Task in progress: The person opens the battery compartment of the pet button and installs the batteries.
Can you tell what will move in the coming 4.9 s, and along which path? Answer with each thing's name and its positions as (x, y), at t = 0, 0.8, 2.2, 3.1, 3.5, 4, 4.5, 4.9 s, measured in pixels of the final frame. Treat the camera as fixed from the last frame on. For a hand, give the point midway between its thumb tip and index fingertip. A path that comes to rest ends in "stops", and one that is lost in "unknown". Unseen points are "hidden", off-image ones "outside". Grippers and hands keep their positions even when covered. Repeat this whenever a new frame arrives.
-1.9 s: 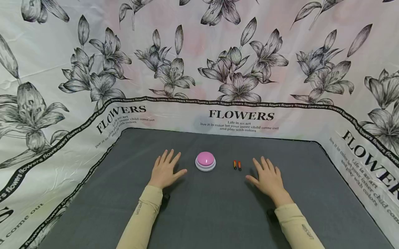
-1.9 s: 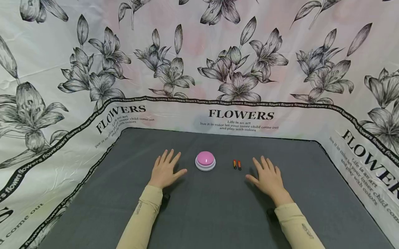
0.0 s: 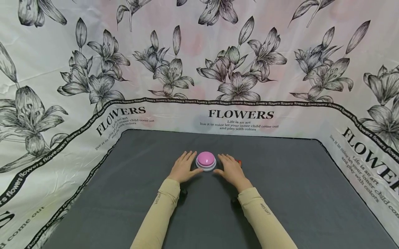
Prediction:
left hand: (203, 160) (205, 162) (205, 156) (209, 164) stops
right hand: (219, 162) (215, 162) (219, 156) (217, 162) (216, 166) (216, 167) (215, 169) (214, 174)

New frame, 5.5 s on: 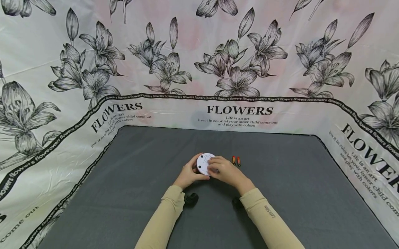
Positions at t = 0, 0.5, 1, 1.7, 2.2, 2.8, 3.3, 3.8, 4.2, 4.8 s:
white battery cover: (205, 167) (205, 167) (204, 166) (205, 168) (208, 170) (229, 162) (253, 164) (255, 164) stops
right hand: (211, 170) (211, 170) (211, 166) (210, 168) (211, 171) (231, 164) (255, 164) (258, 164) (257, 163) (241, 160)

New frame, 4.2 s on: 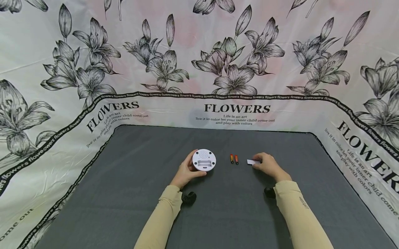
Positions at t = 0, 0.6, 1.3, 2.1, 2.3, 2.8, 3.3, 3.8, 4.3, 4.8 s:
orange and black battery: (237, 160) (236, 158) (234, 158) (233, 159) (232, 157) (216, 157) (207, 160) (203, 162) stops
right hand: (255, 161) (239, 158) (238, 159) (238, 159) (234, 157) (220, 157) (211, 159) (208, 162) (210, 159) (213, 155)

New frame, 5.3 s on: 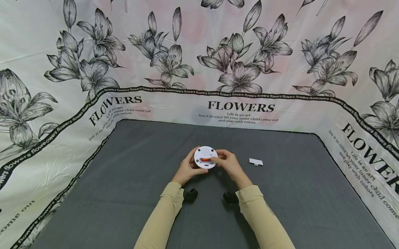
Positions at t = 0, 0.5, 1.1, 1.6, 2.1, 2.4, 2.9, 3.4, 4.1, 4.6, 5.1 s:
orange and black battery: (232, 157) (232, 157) (232, 157) (232, 157) (232, 157) (232, 157) (232, 156) (232, 156) (225, 154) (214, 151) (211, 153)
right hand: (215, 154) (216, 158) (216, 158) (225, 153) (235, 153) (235, 156) (233, 157) (235, 157) (228, 155) (217, 152) (212, 154)

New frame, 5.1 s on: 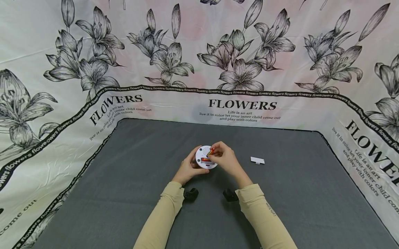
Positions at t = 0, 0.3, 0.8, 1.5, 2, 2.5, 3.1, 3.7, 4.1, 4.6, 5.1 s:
orange and black battery: (211, 152) (211, 154) (204, 160) (205, 163) (208, 161) stops
right hand: (213, 153) (210, 154) (205, 160) (208, 162) (206, 160) (207, 163) (208, 164) (216, 158) (239, 156) (256, 158) (260, 159)

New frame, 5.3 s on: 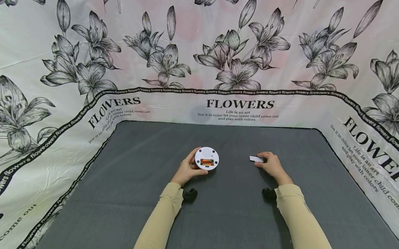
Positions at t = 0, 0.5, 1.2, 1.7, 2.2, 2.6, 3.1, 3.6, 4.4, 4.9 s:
white battery cover: (256, 159) (256, 160) (241, 155) (227, 154) (214, 157) (209, 160) (207, 162) stops
right hand: (258, 159) (259, 161) (243, 156) (229, 156) (216, 158) (212, 162) stops

